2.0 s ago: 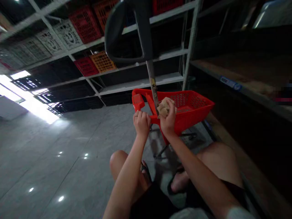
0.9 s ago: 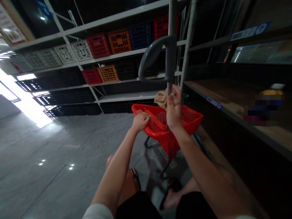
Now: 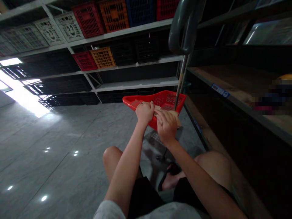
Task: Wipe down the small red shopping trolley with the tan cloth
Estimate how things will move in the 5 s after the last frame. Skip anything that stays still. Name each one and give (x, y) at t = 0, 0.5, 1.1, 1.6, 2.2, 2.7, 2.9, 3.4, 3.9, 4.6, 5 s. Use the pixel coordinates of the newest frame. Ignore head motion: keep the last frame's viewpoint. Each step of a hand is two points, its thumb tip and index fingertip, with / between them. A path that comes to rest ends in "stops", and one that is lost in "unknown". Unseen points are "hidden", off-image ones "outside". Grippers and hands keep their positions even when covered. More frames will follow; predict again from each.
tan cloth: (170, 116) (174, 110) (183, 101) (175, 102) (188, 96) (178, 96) (184, 94) (181, 95) (192, 100) (185, 102) (179, 100)
left hand: (151, 102)/(149, 107) (139, 104)/(138, 106) (148, 108)/(142, 115) (154, 107)/(149, 114) (156, 106)/(153, 113) (158, 104)/(157, 110) (158, 104)/(161, 111) (168, 108)/(171, 111) (172, 110)/(176, 105) (156, 107)/(156, 110) (159, 107)/(159, 106)
right hand: (160, 117)/(155, 110) (169, 110)/(164, 107) (180, 104)/(176, 100) (165, 107)/(161, 102) (197, 92)/(190, 95) (180, 103)/(176, 98) (183, 100)/(178, 96) (191, 96)/(185, 94) (203, 103)/(196, 98) (175, 113)/(172, 104) (172, 108)/(168, 101)

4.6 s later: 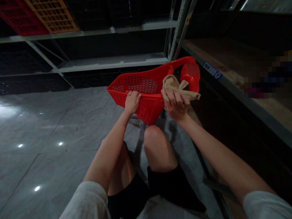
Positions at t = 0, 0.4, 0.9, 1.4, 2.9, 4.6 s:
small red shopping trolley: (148, 92) (147, 91) (148, 86) (148, 83) (147, 84) (145, 86)
tan cloth: (177, 88) (169, 84) (171, 95) (177, 76) (162, 94) hidden
left hand: (140, 94)/(141, 97) (144, 94)/(144, 93) (146, 92)/(148, 87) (145, 90)/(146, 85) (141, 99)/(141, 94) (134, 104)/(132, 108)
right hand: (164, 102)/(160, 91) (160, 95)/(156, 86) (162, 101)/(162, 98) (173, 86)/(173, 79) (163, 100)/(164, 94) unknown

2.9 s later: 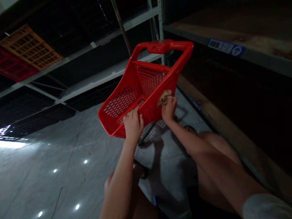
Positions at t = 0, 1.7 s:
left hand: (140, 115)/(138, 107) (134, 124)/(134, 127)

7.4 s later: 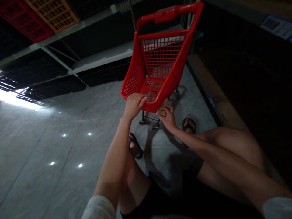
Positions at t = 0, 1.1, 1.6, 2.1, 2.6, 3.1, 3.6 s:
small red shopping trolley: (156, 70) (155, 73) (155, 71) (150, 72) (148, 74) (144, 77) (141, 77)
tan cloth: (163, 109) (176, 103) (189, 91) (179, 103) (171, 110) (175, 107) (171, 106)
left hand: (146, 98)/(146, 100) (156, 99)/(155, 101) (156, 99)/(152, 102) (159, 99)/(154, 104) (161, 102)/(155, 105) (165, 104)/(163, 104) (152, 98)/(150, 102)
right hand: (159, 115)/(159, 110) (174, 103)/(174, 99) (186, 93)/(194, 87) (177, 103)/(180, 99) (168, 106)/(170, 107) (171, 107)/(174, 105) (164, 110)/(166, 108)

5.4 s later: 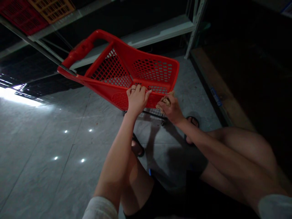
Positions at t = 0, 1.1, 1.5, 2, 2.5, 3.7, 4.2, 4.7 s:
small red shopping trolley: (130, 79) (131, 91) stops
tan cloth: (165, 101) (182, 94) (174, 91) (185, 88) (202, 79) (183, 92) (180, 94) (160, 95)
left hand: (151, 90)/(147, 92) (153, 95)/(148, 99) (153, 94)/(147, 98) (151, 96)/(145, 100) (150, 100)/(143, 102) (151, 96)/(145, 100) stops
right hand: (161, 103)/(161, 101) (180, 99)/(186, 88) (172, 94)/(174, 87) (182, 94)/(183, 88) (197, 85)/(200, 79) (184, 89)/(187, 84) (181, 90)/(185, 87) (157, 103)/(156, 99)

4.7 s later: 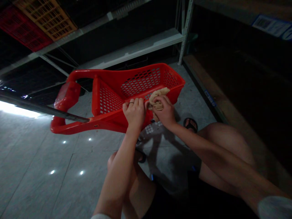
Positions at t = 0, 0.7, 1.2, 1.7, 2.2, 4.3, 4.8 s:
tan cloth: (156, 99) (160, 104) (165, 98) (163, 98) (142, 109) hidden (162, 98)
left hand: (148, 101)/(144, 104) (148, 102)/(143, 105) (148, 100)/(143, 103) (142, 103)/(143, 98) (128, 106)/(124, 107) (123, 106)/(122, 105) (125, 107)/(125, 105)
right hand: (154, 107)/(153, 103) (160, 106)/(160, 100) (166, 97)/(167, 93) (168, 98)/(165, 92) (145, 108)/(141, 105) unknown

